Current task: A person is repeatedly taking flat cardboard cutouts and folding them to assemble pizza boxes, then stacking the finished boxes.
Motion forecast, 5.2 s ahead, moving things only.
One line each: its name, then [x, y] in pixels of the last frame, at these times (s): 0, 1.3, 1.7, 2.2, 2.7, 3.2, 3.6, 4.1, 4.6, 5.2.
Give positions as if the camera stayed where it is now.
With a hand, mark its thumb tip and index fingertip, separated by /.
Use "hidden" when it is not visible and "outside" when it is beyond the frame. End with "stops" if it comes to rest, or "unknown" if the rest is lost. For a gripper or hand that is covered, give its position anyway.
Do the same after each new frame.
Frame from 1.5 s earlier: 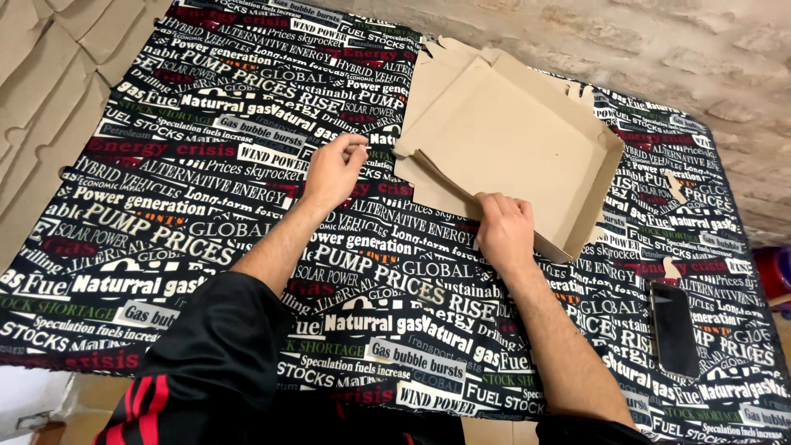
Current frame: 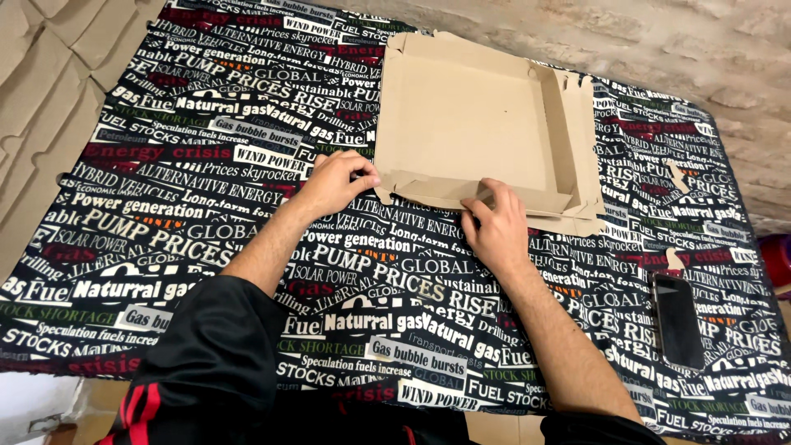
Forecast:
folded cardboard pizza box lid: [476, 126] [479, 130] [477, 129] [481, 128] [482, 132] [473, 135] [434, 149] [471, 130] stops
left hand: [380, 181]/[376, 178] [410, 180]/[409, 177] [373, 185]/[383, 174] [385, 188]/[388, 184] [402, 187]/[404, 181] [364, 160]/[375, 146] [339, 158]/[351, 151] [427, 223]/[451, 208] [360, 156]/[360, 147] [379, 154]/[377, 152]
right hand: [467, 211]/[466, 205] [465, 213]/[465, 205] [469, 203]/[473, 202] [469, 200]/[477, 202] [467, 201]/[475, 203] [456, 211]/[462, 214] [435, 229]/[441, 229] [458, 216]/[456, 202] [453, 216]/[455, 198] [450, 217]/[452, 201]

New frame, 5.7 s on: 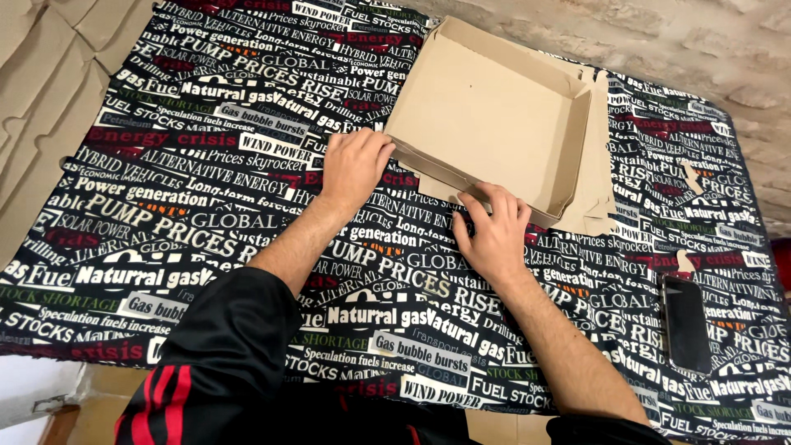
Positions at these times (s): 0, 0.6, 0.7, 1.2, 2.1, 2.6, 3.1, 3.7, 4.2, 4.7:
folded cardboard pizza box lid: [489, 121] [486, 123] [488, 124] [487, 122] [492, 116] [500, 78] [567, 98] [511, 100] [500, 106] [491, 111]
folded cardboard pizza box base: hidden hidden hidden hidden [441, 138] [455, 115] [491, 176] [491, 176] [491, 176] [482, 188]
left hand: [394, 145]/[388, 142] [390, 153]/[385, 130] [389, 154]/[386, 131] [387, 157]/[391, 134] [385, 150]/[387, 136] [411, 171]/[405, 145] [427, 164]/[424, 132] [418, 136]/[414, 110] [410, 145]/[407, 123] [415, 152]/[409, 128]
right hand: [459, 213]/[461, 196] [444, 168]/[441, 163] [427, 159]/[424, 156] [402, 147]/[398, 133] [435, 69]/[438, 64] outside [696, 140]/[698, 142] [591, 179]/[595, 188] [573, 194]/[595, 170] [562, 198]/[569, 176]

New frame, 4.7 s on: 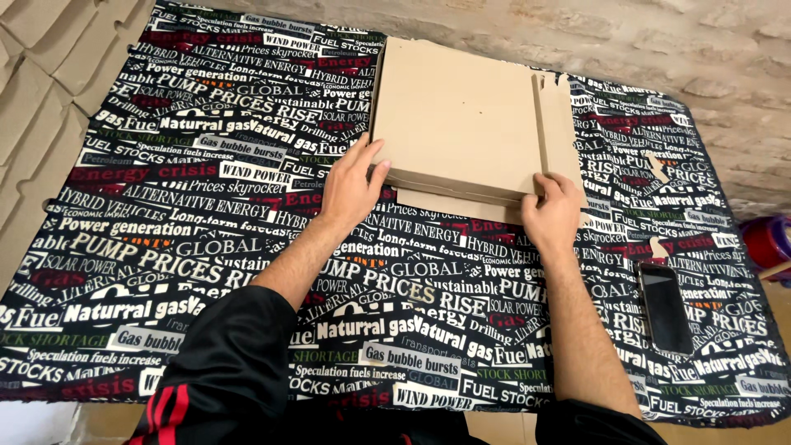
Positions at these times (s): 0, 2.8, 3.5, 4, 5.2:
flat cardboard pizza box cutout: [559, 136] [486, 139] [499, 133] [487, 131] [451, 125]
left hand: [389, 163]/[381, 141] outside [399, 175]/[405, 158] [397, 186]/[397, 185] [370, 204]/[371, 201]
right hand: [534, 195]/[539, 174] [474, 202]/[472, 191] [494, 188]/[492, 182] [484, 198]/[474, 198] [446, 200]/[459, 188]

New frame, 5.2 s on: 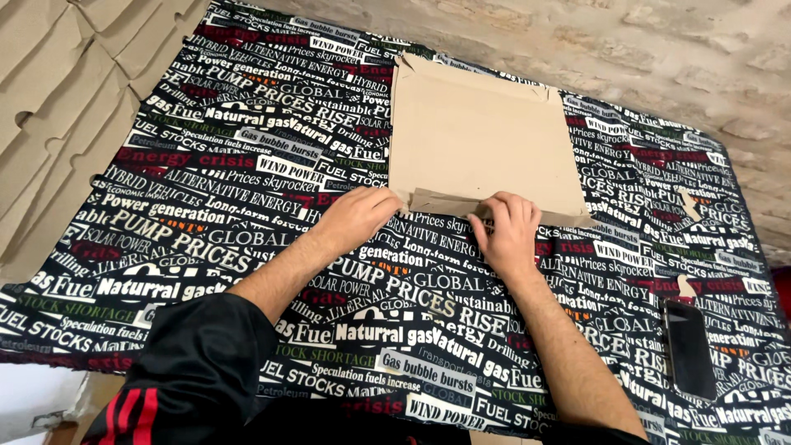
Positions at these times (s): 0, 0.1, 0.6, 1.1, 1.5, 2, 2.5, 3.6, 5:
flat cardboard pizza box cutout: [484, 142] [484, 142] [493, 141] [488, 147] [423, 145] [468, 144] [463, 143] [466, 143] [471, 142]
left hand: [396, 211]/[397, 208] [397, 210]/[398, 208] [422, 211]/[422, 211] [382, 179]/[395, 166] [363, 178]/[364, 176] [366, 179]/[382, 166] [345, 165]/[352, 158] [344, 159]/[364, 147] [376, 166]/[378, 165]
right hand: [471, 214]/[485, 204] [471, 216]/[487, 208] [473, 216]/[486, 212] [473, 224]/[468, 222] [502, 207]/[500, 200] [469, 224]/[466, 210] [462, 225]/[462, 200] stops

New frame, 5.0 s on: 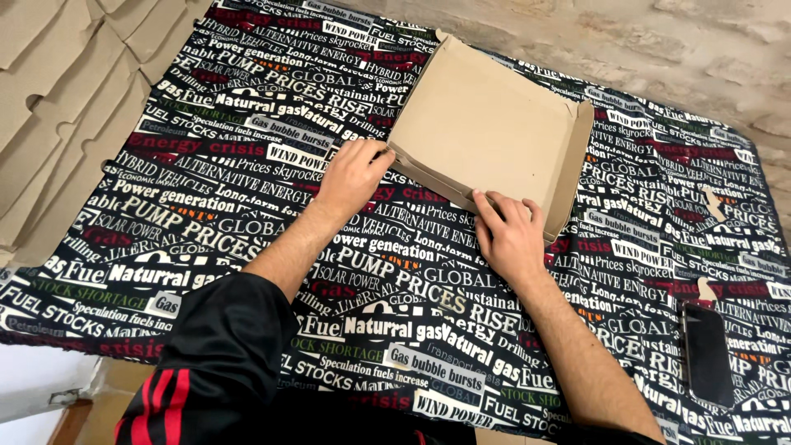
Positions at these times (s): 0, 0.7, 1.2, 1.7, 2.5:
flat cardboard pizza box cutout: [488, 133] [406, 151] [461, 143] [476, 150] [479, 145]
left hand: [389, 156]/[392, 156] [302, 130]/[306, 103] [375, 184]/[373, 179] [344, 173]/[352, 154] [370, 167]/[370, 159]
right hand: [478, 218]/[475, 194] [487, 222]/[473, 224] [448, 247]/[450, 225] [469, 227]/[468, 215] [464, 229]/[466, 216]

